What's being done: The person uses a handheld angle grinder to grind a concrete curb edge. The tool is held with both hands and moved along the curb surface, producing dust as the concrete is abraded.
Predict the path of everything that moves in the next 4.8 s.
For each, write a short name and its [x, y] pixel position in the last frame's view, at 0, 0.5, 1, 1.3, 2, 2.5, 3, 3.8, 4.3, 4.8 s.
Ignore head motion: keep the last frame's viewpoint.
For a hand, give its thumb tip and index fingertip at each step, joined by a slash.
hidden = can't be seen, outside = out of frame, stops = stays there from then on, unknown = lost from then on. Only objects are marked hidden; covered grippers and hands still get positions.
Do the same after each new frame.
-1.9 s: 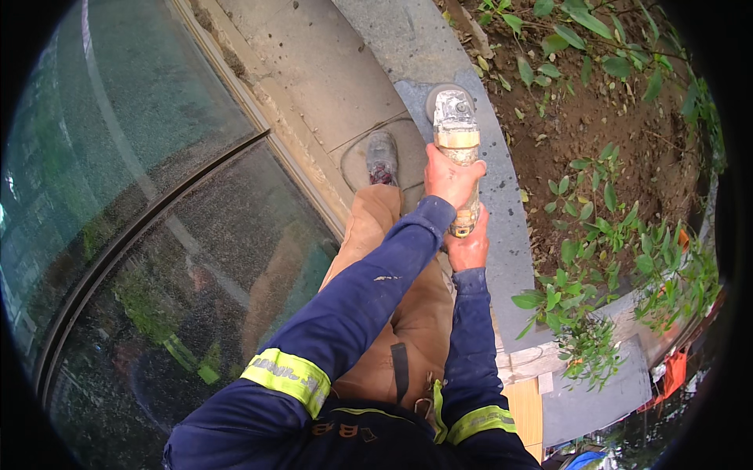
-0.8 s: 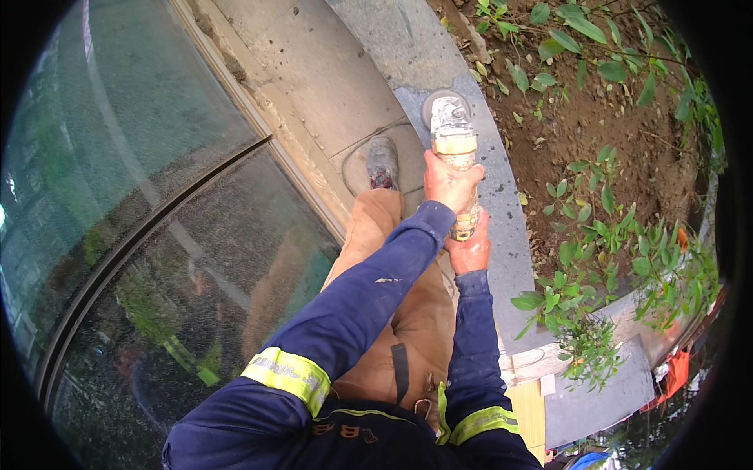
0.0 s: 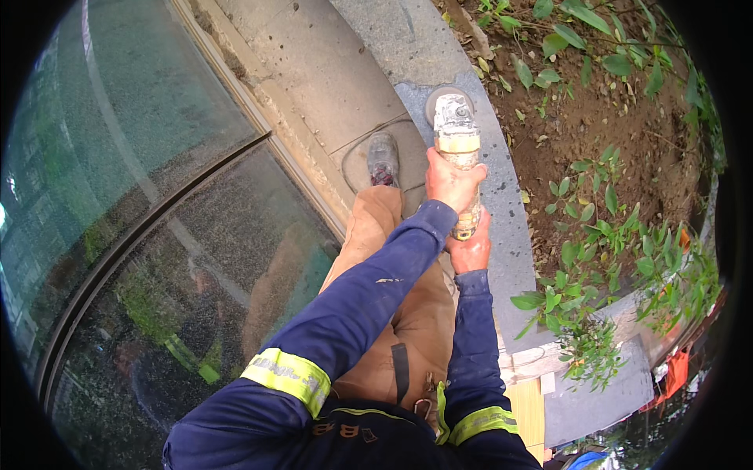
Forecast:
dusty white and yellow angle grinder: [456, 149] [456, 156] [452, 156] [445, 154] [459, 156] [459, 161] [458, 153] [442, 153] [456, 167] [459, 170]
left hand: [482, 167]/[447, 151] [479, 171]/[446, 156] [477, 172]/[443, 157] [470, 169]/[436, 155] [481, 172]/[447, 156] [480, 176]/[446, 161] [479, 170]/[445, 154] [467, 168]/[434, 157] [480, 182]/[446, 168] [482, 182]/[448, 169]

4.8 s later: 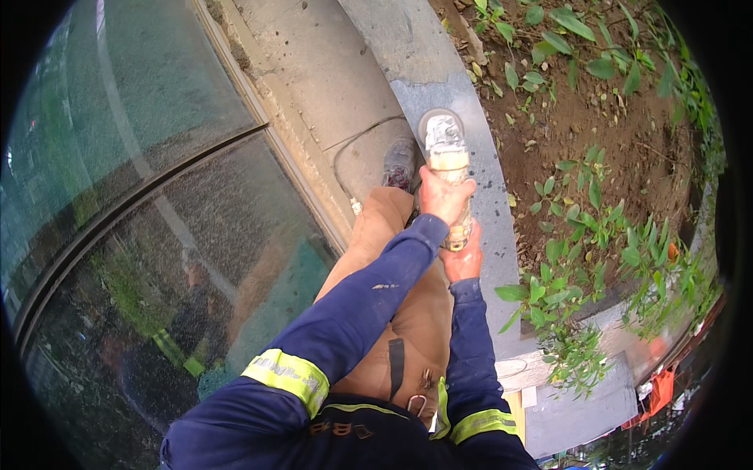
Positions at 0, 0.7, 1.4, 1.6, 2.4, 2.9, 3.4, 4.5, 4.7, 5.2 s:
dusty white and yellow angle grinder: [448, 168] [445, 176] [449, 160] [462, 137] [459, 145] [467, 132] [455, 129] [438, 133] [455, 115] [442, 115]
left hand: [469, 180]/[438, 166] [467, 188]/[435, 174] [468, 174]/[436, 158] [482, 155]/[449, 140] [479, 161]/[446, 146] [486, 150]/[453, 136] [476, 146]/[440, 133] [461, 148]/[428, 134] [474, 134]/[438, 121] [463, 133]/[430, 119]
right hand: [444, 243]/[471, 214] [435, 250]/[464, 224] [429, 238]/[465, 214] [439, 217]/[475, 195] [441, 226]/[473, 199] [443, 214]/[479, 190] [438, 214]/[471, 187] [424, 217]/[458, 189] [431, 203]/[464, 178] [424, 200]/[456, 178]

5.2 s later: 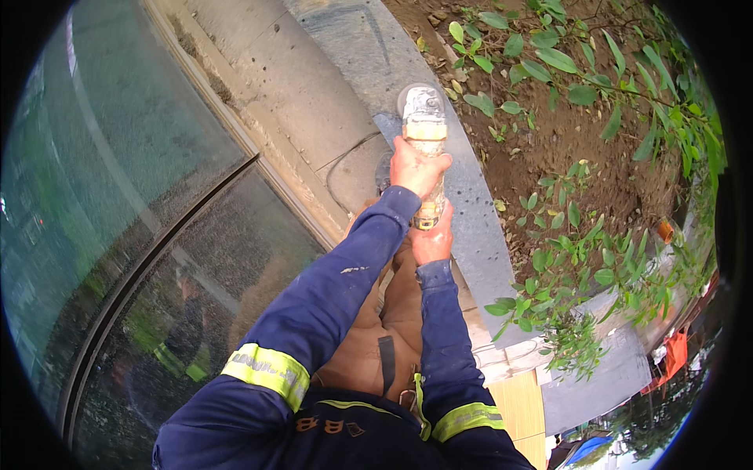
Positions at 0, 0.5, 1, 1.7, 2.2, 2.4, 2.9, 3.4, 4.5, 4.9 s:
dusty white and yellow angle grinder: [425, 141] [425, 146] [422, 154] [431, 142] [422, 165] [439, 159] [433, 155] [430, 158] [430, 177] [441, 152]
left hand: [446, 159]/[413, 146] [447, 164]/[415, 150] [444, 171]/[415, 155] [449, 164]/[419, 148] [443, 181]/[414, 165] [455, 178]/[426, 162] [453, 174]/[422, 160] [450, 173]/[420, 161] [450, 189]/[420, 176] [459, 167]/[427, 155]
right hand: [415, 224]/[443, 199] [411, 228]/[442, 203] [407, 234]/[439, 210] [409, 224]/[442, 202] [410, 245]/[441, 219] [419, 238]/[451, 213] [423, 237]/[452, 211] [426, 237]/[452, 209] [428, 254]/[455, 223] [429, 232]/[458, 202]

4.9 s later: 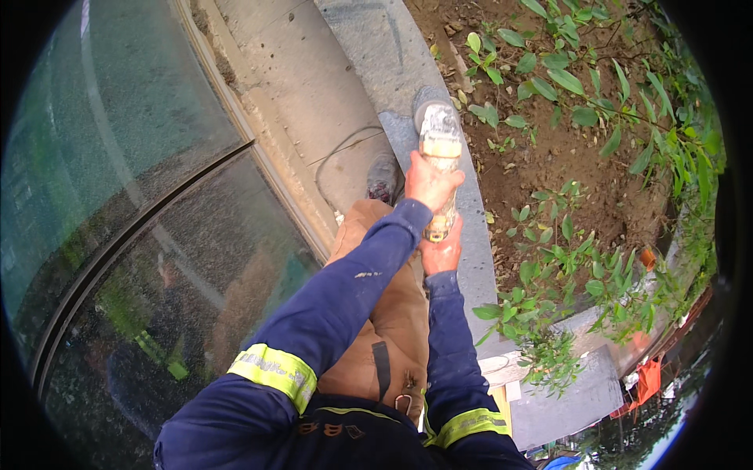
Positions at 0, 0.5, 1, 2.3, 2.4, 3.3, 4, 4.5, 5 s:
dusty white and yellow angle grinder: [441, 157] [443, 145] [429, 151] [443, 150] [437, 168] [431, 145] [435, 154] [436, 165] [436, 166]

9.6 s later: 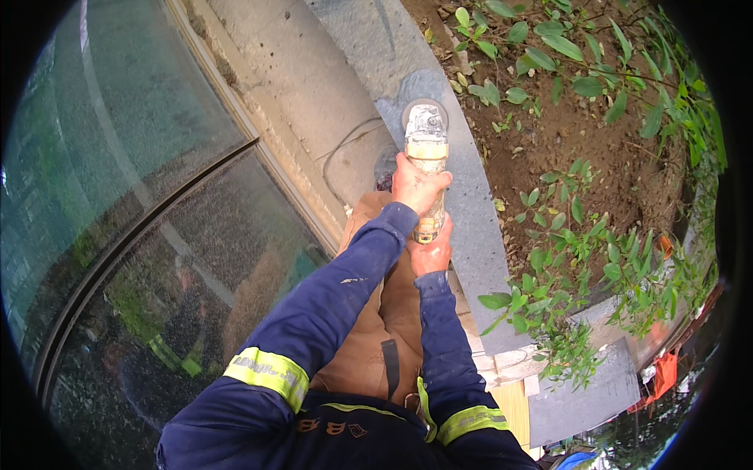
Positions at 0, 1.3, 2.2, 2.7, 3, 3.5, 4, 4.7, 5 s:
dusty white and yellow angle grinder: [427, 157] [418, 155] [443, 145] [444, 144] [424, 144] [422, 151] [422, 153] [427, 141] [427, 162]
left hand: [449, 173]/[419, 157] [440, 171]/[410, 155] [461, 162]/[428, 146] [463, 163]/[431, 146] [447, 160]/[415, 145] [443, 167]/[415, 150] [444, 168]/[412, 152] [446, 160]/[416, 141] [445, 178]/[414, 159]
right hand: [415, 237]/[446, 210] [406, 232]/[438, 207] [420, 223]/[455, 199] [420, 224]/[455, 202] [412, 224]/[443, 200] [407, 231]/[442, 207] [403, 233]/[436, 210] [403, 222]/[438, 201] [402, 236]/[436, 215]

